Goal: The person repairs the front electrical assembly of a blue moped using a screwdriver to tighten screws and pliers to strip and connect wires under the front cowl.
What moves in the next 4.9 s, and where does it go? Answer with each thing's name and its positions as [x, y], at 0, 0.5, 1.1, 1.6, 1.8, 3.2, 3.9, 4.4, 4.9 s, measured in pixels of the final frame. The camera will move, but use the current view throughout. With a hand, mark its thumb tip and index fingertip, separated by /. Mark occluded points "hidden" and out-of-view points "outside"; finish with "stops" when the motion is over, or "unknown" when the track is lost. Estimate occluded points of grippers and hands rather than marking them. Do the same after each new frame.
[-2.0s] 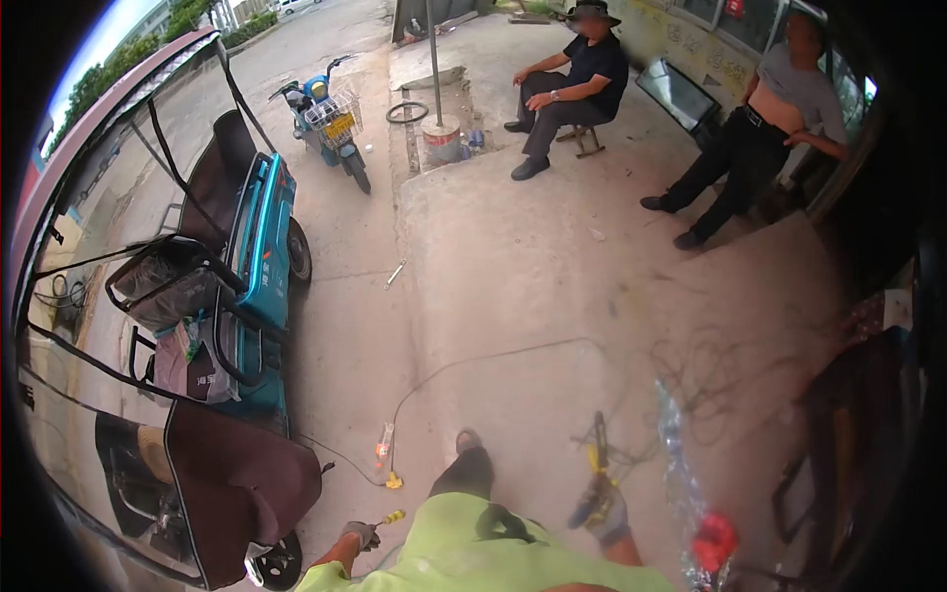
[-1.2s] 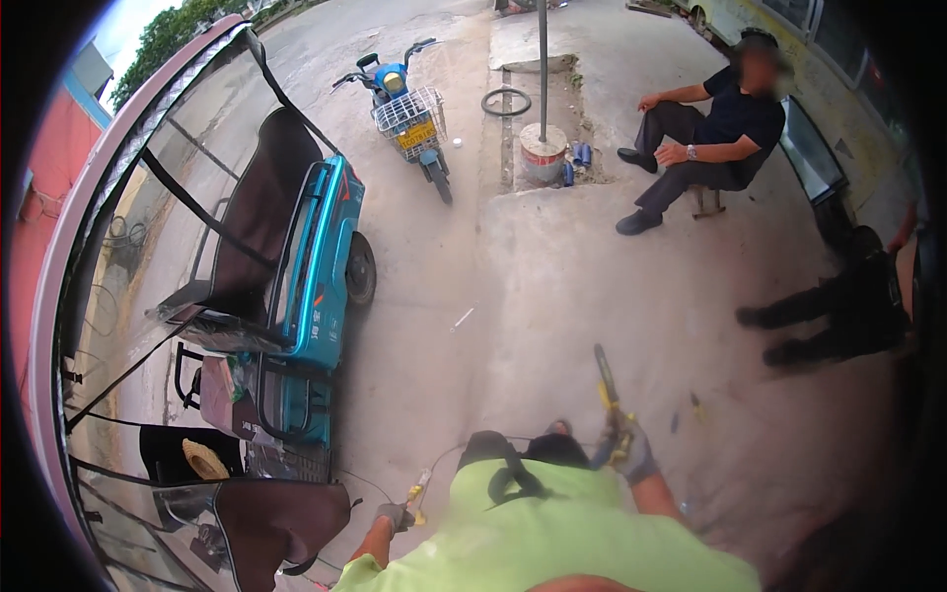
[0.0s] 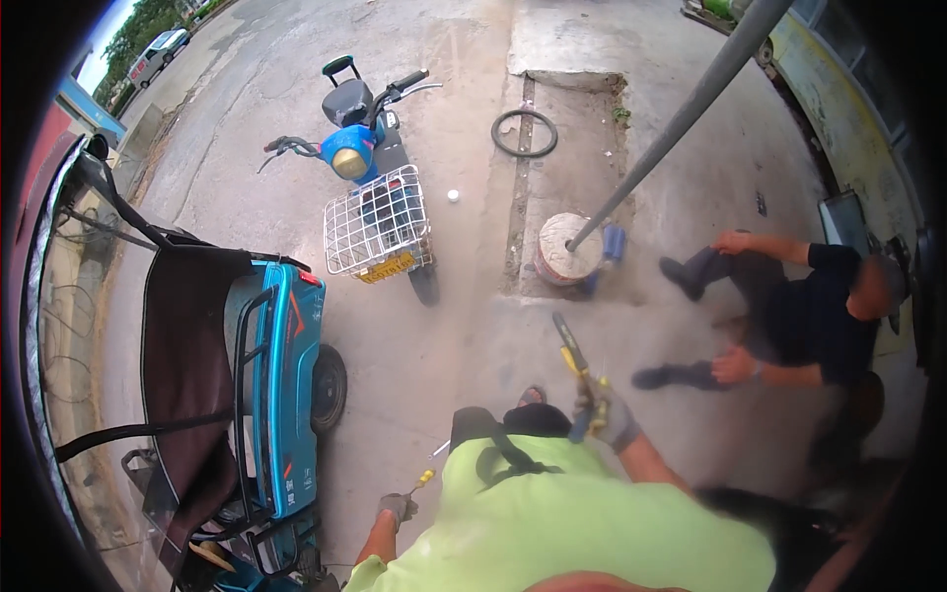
small yellow screwdriver: [423, 480] hidden hidden hidden hidden [489, 72] [455, 104] [443, 167] [464, 186]
long wooden-handled screwdriver: [573, 363] [517, 167] [499, 95] [472, 58] [457, 53] [418, 68] [442, 139] [452, 196] [452, 209]
yellow and black pliers: [589, 400] [536, 200] [518, 102] [490, 63] [472, 58] [423, 64] [453, 133] [454, 192] [457, 194]
left hand: [409, 494]/[412, 499] [426, 388]/[429, 396] [453, 265]/[460, 270] [481, 180]/[490, 182] [493, 147]/[502, 147] [501, 72]/[503, 75] [459, 113]/[458, 116] [448, 184]/[446, 185] [463, 201]/[465, 204]
right hand: [596, 383]/[581, 377] [544, 181]/[530, 178] [513, 92]/[505, 97] [483, 55]/[477, 61] [462, 48]/[459, 55] [419, 61]/[422, 65] [448, 129]/[447, 133] [453, 186]/[451, 193] [451, 199]/[448, 205]

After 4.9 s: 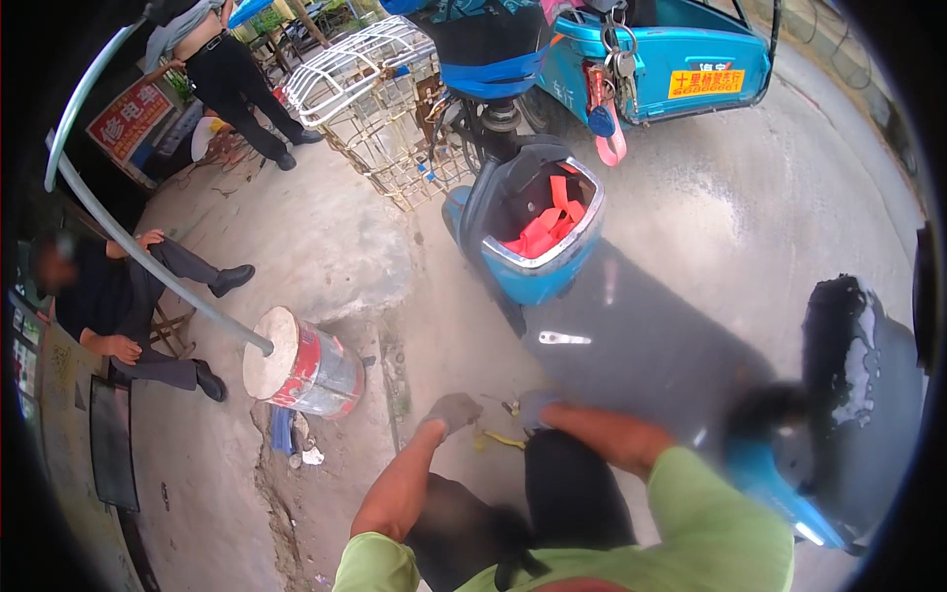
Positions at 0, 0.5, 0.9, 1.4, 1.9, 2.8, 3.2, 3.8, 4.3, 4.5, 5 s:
small yellow screwdriver: [481, 438] [453, 402] stops
long wooden-handled screwdriver: [513, 407] [515, 391] [588, 364] [563, 298] [539, 95] [534, 77] [517, 67] [523, 62] [485, 72] [497, 69] outside
left hand: [478, 410]/[477, 410] [314, 306]/[313, 274] unknown
right hand: [522, 423]/[529, 417] [512, 378]/[510, 394] [583, 332]/[569, 355] [572, 274]/[546, 305] [548, 82]/[515, 148] [517, 83]/[504, 101] [505, 73]/[484, 99] [510, 72]/[498, 92] outside/[410, 30] outside/[389, 19] outside/[442, 3]

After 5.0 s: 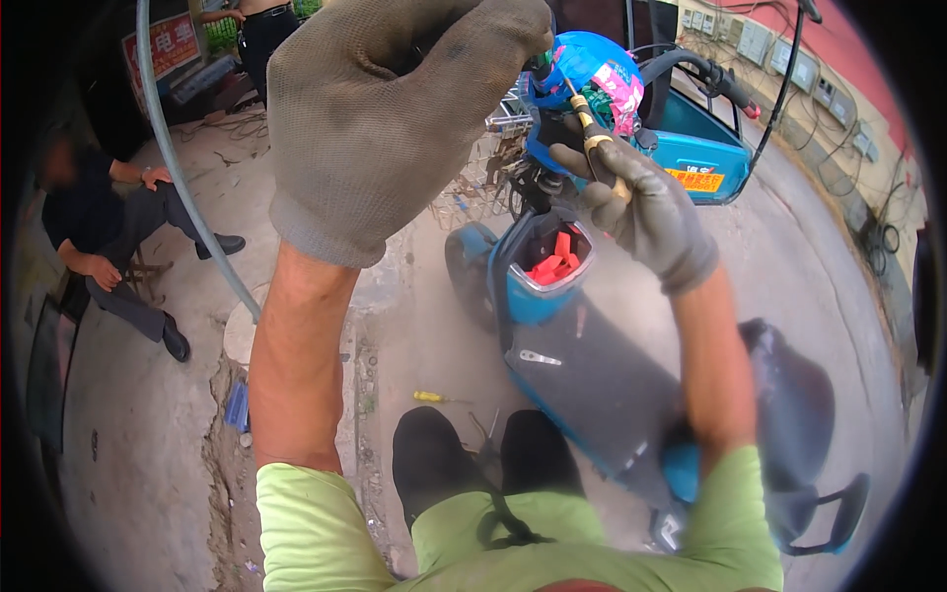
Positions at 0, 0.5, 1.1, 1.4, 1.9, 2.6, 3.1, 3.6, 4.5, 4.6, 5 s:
long wooden-handled screwdriver: [584, 114] [590, 82] [613, 108] [522, 178] [547, 128] [537, 94] [529, 100] [529, 95] [516, 110] [516, 111] [533, 104]
left hand: outside/[501, 3] outside [567, 15]/[554, 37] [548, 27]/[537, 44] [450, 69]/[435, 27] [522, 155]/[505, 134] [493, 138]/[485, 122] [462, 44]/[459, 27] [526, 115]/[492, 112] [527, 116]/[491, 113] [533, 120]/[508, 112]
right hand: [607, 136]/[573, 122] [616, 89]/[599, 106] [608, 126]/[604, 125] [515, 131]/[505, 137] [518, 143]/[537, 157] [501, 120]/[525, 151] [585, 53]/[586, 43] [557, 128]/[573, 142] [580, 117]/[586, 118] [579, 117]/[586, 115] [577, 96]/[611, 93]

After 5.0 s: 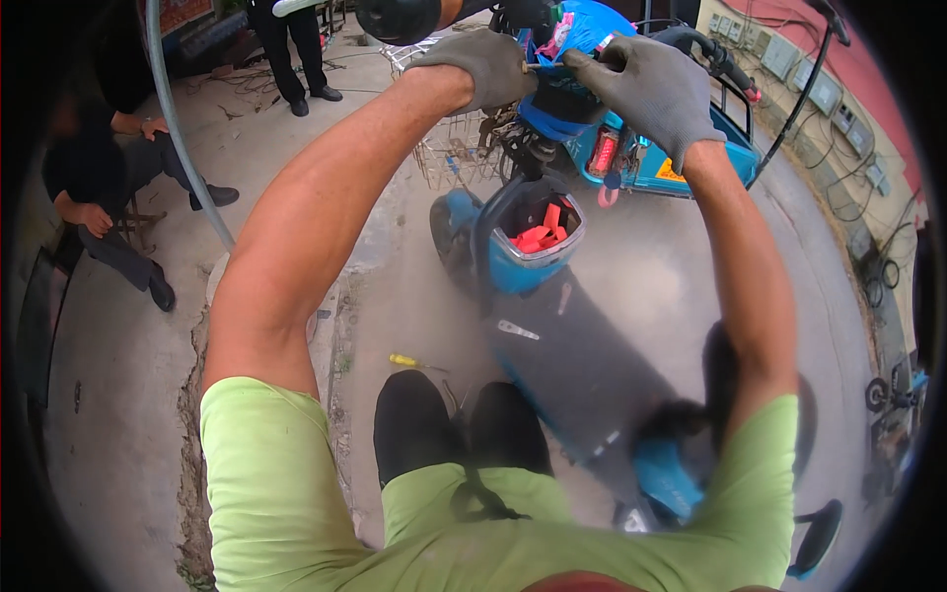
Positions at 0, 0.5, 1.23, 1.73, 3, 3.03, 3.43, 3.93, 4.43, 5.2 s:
long wooden-handled screwdriver: [530, 67] [550, 68] [521, 152] [500, 211] [513, 209] [507, 221] [477, 338] [470, 367] [464, 338] [489, 215]
left hand: [527, 82]/[503, 73] [543, 82]/[519, 81] [539, 135]/[518, 121] [498, 216]/[501, 242] [509, 192]/[535, 218] [505, 210]/[530, 234] [482, 328]/[488, 331] [473, 347]/[478, 349] [458, 317]/[465, 313] [468, 201]/[470, 186]
right hand: [572, 57]/[611, 61] outside outside outside [509, 4]/outside [503, 6]/outside [499, 23]/outside [500, 22]/outside [521, 55]/[533, 7] [501, 240]/[495, 235]

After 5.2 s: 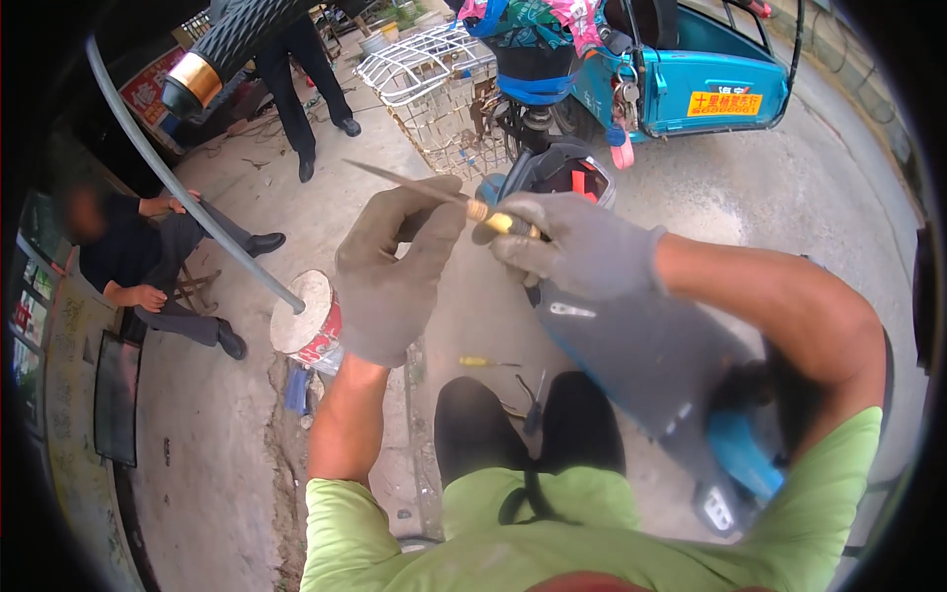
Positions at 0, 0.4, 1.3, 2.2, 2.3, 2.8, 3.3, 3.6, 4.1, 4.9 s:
long wooden-handled screwdriver: [481, 213] [563, 98] [575, 81] [580, 94] [580, 92] [556, 79] [606, 59] [617, 66] [586, 45] [585, 3]
left hand: [436, 211]/[439, 193] [251, 3]/outside [276, 46]/[275, 7] [258, 47]/[259, 12] [262, 45]/[262, 10] [265, 43]/[267, 12] [264, 44]/[268, 17] [271, 44]/[273, 17] [280, 21]/outside outside
right hand: [494, 239]/[500, 230] [567, 123]/[568, 139] [576, 82]/[574, 134] [580, 94]/[581, 141] [580, 93]/[584, 139] [559, 82]/[571, 145] [617, 60]/[614, 137] [627, 62]/[622, 133] [586, 44]/[603, 106] [578, 7]/[616, 55]

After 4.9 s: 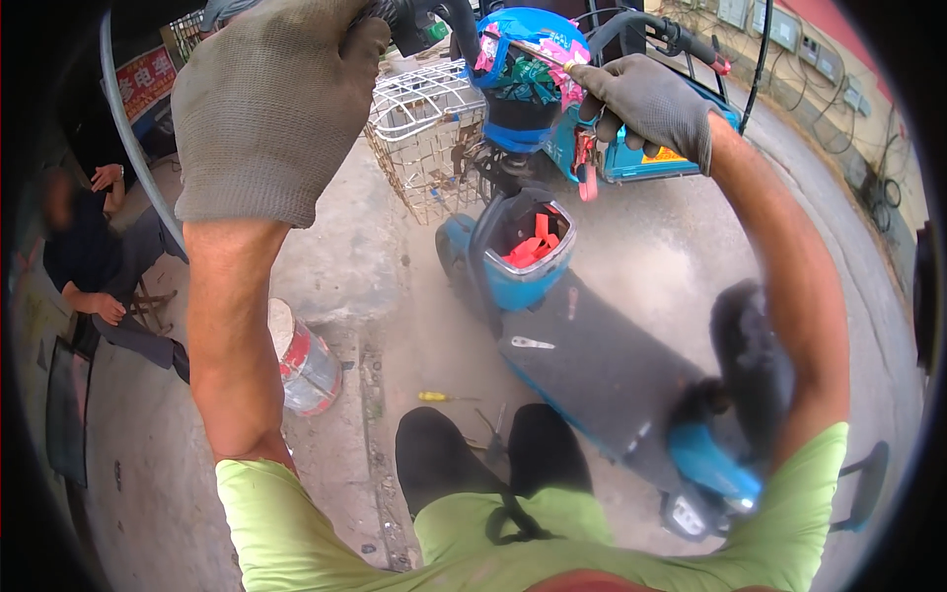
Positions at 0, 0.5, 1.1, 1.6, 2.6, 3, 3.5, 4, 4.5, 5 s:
long wooden-handled screwdriver: [571, 68] [552, 82] [532, 97] [507, 80] [471, 98] [459, 101] [427, 75] [528, 59] [688, 144] [647, 175]
left hand: [372, 30]/outside [358, 37]/[354, 8] [354, 35]/[349, 9] [346, 44]/[338, 21] [357, 29]/outside [357, 35]/[351, 5] [362, 25]/outside [357, 23]/[350, 3] [462, 66]/[472, 8] [467, 37]/[470, 23]
right hand: [566, 72]/[589, 114] [602, 31]/[611, 26] [526, 111]/[534, 133] [489, 98]/[497, 128] [437, 104]/[427, 100] [424, 116]/[412, 116] [380, 75]/[360, 84] [489, 49]/[445, 62] [672, 147]/[649, 171] [635, 185]/[622, 213]

